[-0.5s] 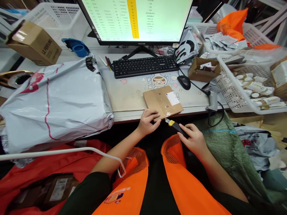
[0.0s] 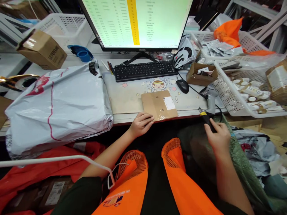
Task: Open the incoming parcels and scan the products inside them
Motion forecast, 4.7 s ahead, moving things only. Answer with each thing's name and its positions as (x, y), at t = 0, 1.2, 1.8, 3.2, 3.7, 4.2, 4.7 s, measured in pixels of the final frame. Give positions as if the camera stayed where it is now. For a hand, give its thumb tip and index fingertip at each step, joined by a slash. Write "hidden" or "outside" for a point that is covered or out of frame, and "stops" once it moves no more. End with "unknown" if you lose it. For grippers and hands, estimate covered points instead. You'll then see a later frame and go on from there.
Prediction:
small flat brown cardboard box: (160, 106) (137, 102) (133, 107) (148, 100) (150, 99) (154, 101) (153, 103)
black and yellow utility knife: (206, 118) (173, 111) (152, 124) (158, 99) (152, 106) (178, 96) (182, 103)
left hand: (152, 121)/(155, 118) (151, 114)/(151, 102) (137, 124)/(138, 114) (148, 117)/(148, 111) (155, 117)/(155, 111) (155, 118)/(155, 114) (167, 93)/(167, 94)
right hand: (203, 124)/(207, 118) (176, 116)/(175, 109) (157, 128)/(154, 121) (164, 104)/(165, 99) (153, 108)/(151, 105) (182, 98)/(183, 94) (167, 100)/(169, 96)

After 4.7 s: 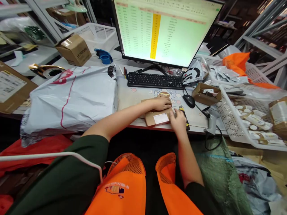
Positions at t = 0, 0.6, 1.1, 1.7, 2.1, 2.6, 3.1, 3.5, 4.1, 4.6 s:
small flat brown cardboard box: (157, 112) (154, 114) (152, 113) (144, 136) (155, 113) (150, 116) (152, 116) (157, 115) (180, 106) (164, 106)
cream beauty product box: hidden hidden hidden hidden hidden hidden hidden (159, 113) (175, 105) (152, 118)
left hand: (171, 106)/(171, 107) (170, 102)/(165, 105) (160, 96)/(159, 98) (160, 102)/(154, 107) (146, 109)/(146, 101) (153, 100)/(147, 93) (148, 98)/(149, 96) (153, 108)/(150, 94) (145, 110)/(144, 102) (142, 108)/(147, 108)
right hand: (171, 112)/(173, 109) (165, 111)/(166, 108) (167, 110)/(168, 113) (160, 122)/(163, 129) (185, 113)/(173, 118) (160, 135)/(157, 130) (149, 123)/(150, 124) (177, 119)/(176, 115) (194, 102)/(192, 98) (177, 100)/(175, 98)

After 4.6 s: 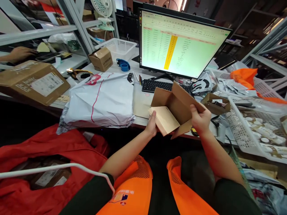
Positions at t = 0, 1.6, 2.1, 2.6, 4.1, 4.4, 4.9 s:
small flat brown cardboard box: (178, 109) outside hidden hidden hidden hidden hidden
cream beauty product box: (164, 120) hidden hidden (170, 110) (181, 125) (179, 117) (161, 112)
grey barcode scanner: (222, 127) (222, 127) (222, 127) (222, 127) (204, 138) (216, 141) (212, 142)
right hand: (192, 105)/(189, 103) outside unknown

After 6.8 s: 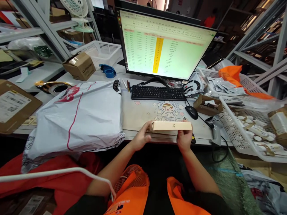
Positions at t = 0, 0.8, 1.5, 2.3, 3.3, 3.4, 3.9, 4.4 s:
cream beauty product box: (171, 126) (148, 118) (145, 117) (145, 116) stops
left hand: (154, 133)/(155, 123) (143, 126)/(139, 123) (144, 125)/(137, 123) (142, 124)/(136, 120) (140, 121)/(136, 119) stops
right hand: (178, 130)/(181, 121) (171, 100)/(173, 98) (169, 100)/(170, 97) (167, 101)/(170, 96) (167, 101)/(170, 98) (167, 101)/(170, 98) (167, 101)/(170, 97) (170, 97)/(172, 91)

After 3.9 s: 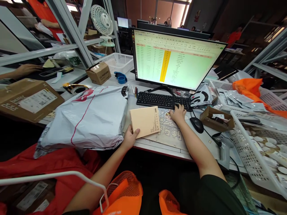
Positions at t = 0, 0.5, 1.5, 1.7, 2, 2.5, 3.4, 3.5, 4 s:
cream beauty product box: (145, 122) (146, 121) (182, 138) (183, 141) (180, 143) (181, 142) (153, 132) (151, 130) (150, 130)
left hand: (139, 128)/(137, 124) (139, 128)/(137, 123) (160, 138)/(165, 129) (163, 142)/(170, 130) (173, 149)/(177, 133) (169, 134)/(171, 126) (142, 130)/(142, 122) (140, 129)/(139, 121) (139, 129)/(138, 121)
right hand: (171, 110)/(175, 106) (175, 106)/(178, 101) (193, 150)/(201, 138) (193, 150)/(195, 139) (188, 149)/(184, 143) (192, 151)/(195, 141) (177, 120)/(177, 115) (175, 111)/(178, 108) (174, 108)/(177, 106)

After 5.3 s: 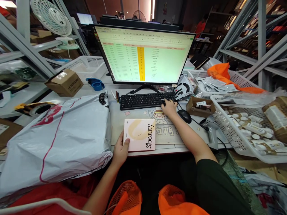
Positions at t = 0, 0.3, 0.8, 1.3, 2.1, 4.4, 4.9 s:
larger printed cardboard parcel with white label: (7, 131) (7, 131) (7, 131) (7, 131) (7, 131) outside (80, 132)
left hand: (128, 137)/(124, 130) (128, 137)/(125, 130) (128, 138)/(126, 130) (128, 138)/(126, 130) (131, 145)/(127, 131) outside outside
right hand: (163, 103)/(165, 99) (155, 100)/(157, 97) (159, 107)/(162, 102) (159, 107)/(162, 103) (160, 109)/(162, 103) unknown

